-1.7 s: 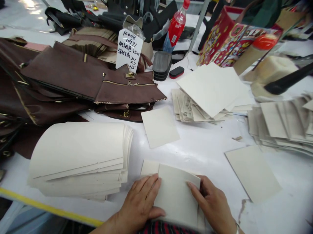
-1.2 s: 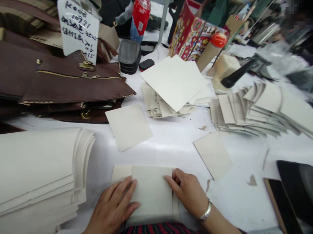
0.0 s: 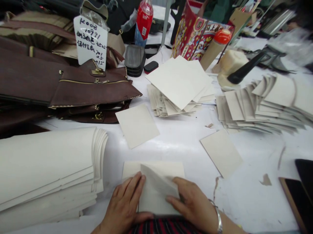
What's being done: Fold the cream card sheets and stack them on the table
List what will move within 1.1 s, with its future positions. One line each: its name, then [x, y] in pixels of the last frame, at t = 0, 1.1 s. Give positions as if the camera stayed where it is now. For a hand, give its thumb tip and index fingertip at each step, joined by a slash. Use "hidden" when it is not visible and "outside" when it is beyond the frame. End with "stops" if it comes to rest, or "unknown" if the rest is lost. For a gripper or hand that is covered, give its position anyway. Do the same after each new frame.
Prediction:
grey-cream square card: [157, 190] [160, 185]
left hand: [149, 214]/[144, 179] [147, 202]/[144, 179]
right hand: [169, 196]/[170, 192] [171, 184]/[163, 175]

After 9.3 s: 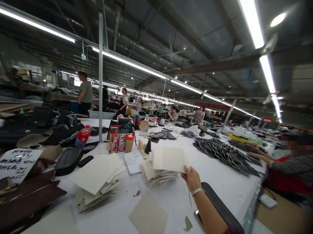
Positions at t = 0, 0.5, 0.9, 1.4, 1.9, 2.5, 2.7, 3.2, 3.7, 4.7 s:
cream sheet with card backing: hidden [132, 227] [162, 158] [170, 160] [167, 160] stops
grey-cream square card: [54, 223] [54, 223] [54, 223] outside outside hidden hidden outside hidden hidden
right hand: [184, 166]/[183, 166] [151, 214]/[146, 208] [167, 167]/[169, 170] [170, 168]/[165, 173] outside outside outside outside outside outside

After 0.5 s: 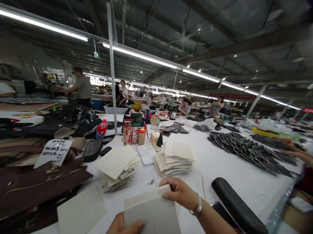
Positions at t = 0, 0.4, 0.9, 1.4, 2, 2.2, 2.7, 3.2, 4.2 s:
cream sheet with card backing: [149, 209] [175, 151] [183, 153] [180, 153] stops
grey-cream square card: [82, 210] [82, 210] [70, 221] outside outside outside outside outside hidden
right hand: [166, 201]/[161, 195] [181, 160]/[182, 163] [183, 160]/[178, 165] outside outside outside [156, 228]/[155, 222] outside outside

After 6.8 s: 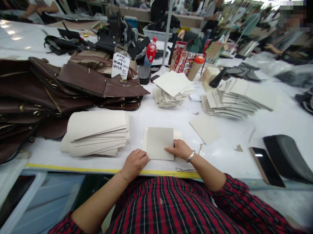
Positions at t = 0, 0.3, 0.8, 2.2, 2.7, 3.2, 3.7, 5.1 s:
left hand: [149, 160]/[148, 160] [149, 160]/[149, 160] [150, 160]/[149, 161] [145, 162]/[148, 155] [141, 164]/[146, 160] [140, 165]/[145, 161] [139, 165]/[146, 160] [147, 162]/[150, 161]
right hand: [166, 148]/[168, 147] [168, 149]/[172, 148] [167, 149]/[173, 148] [170, 156]/[166, 154] [167, 152]/[165, 149] [166, 153]/[164, 149] [165, 152]/[164, 149] [166, 152]/[166, 151]

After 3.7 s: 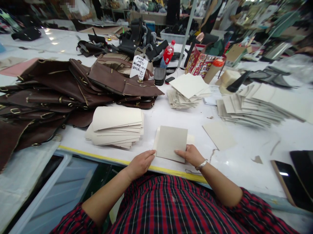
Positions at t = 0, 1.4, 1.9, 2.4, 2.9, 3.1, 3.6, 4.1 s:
left hand: [151, 160]/[157, 156] [158, 158]/[160, 158] [160, 158]/[160, 159] [160, 158]/[161, 159] [159, 158]/[160, 158] [166, 163]/[171, 160] [173, 161]/[176, 158] [164, 149]/[161, 136]
right hand: [176, 151]/[175, 148] [176, 152]/[176, 151] [179, 154]/[183, 155] [182, 156]/[189, 159] [182, 156]/[186, 157] [181, 155]/[185, 156] [183, 142]/[186, 146] [181, 140]/[185, 146]

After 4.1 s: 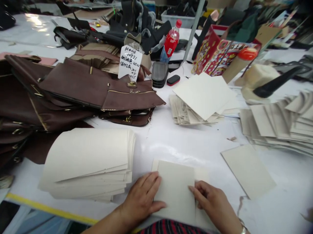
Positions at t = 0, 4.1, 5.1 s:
cream rectangular sheet: [88, 153] hidden [170, 195]
grey-cream square card: [203, 94] [202, 94] [206, 132]
right hand: [192, 188]/[198, 199] [245, 119]/[244, 103] [283, 159]/[240, 135]

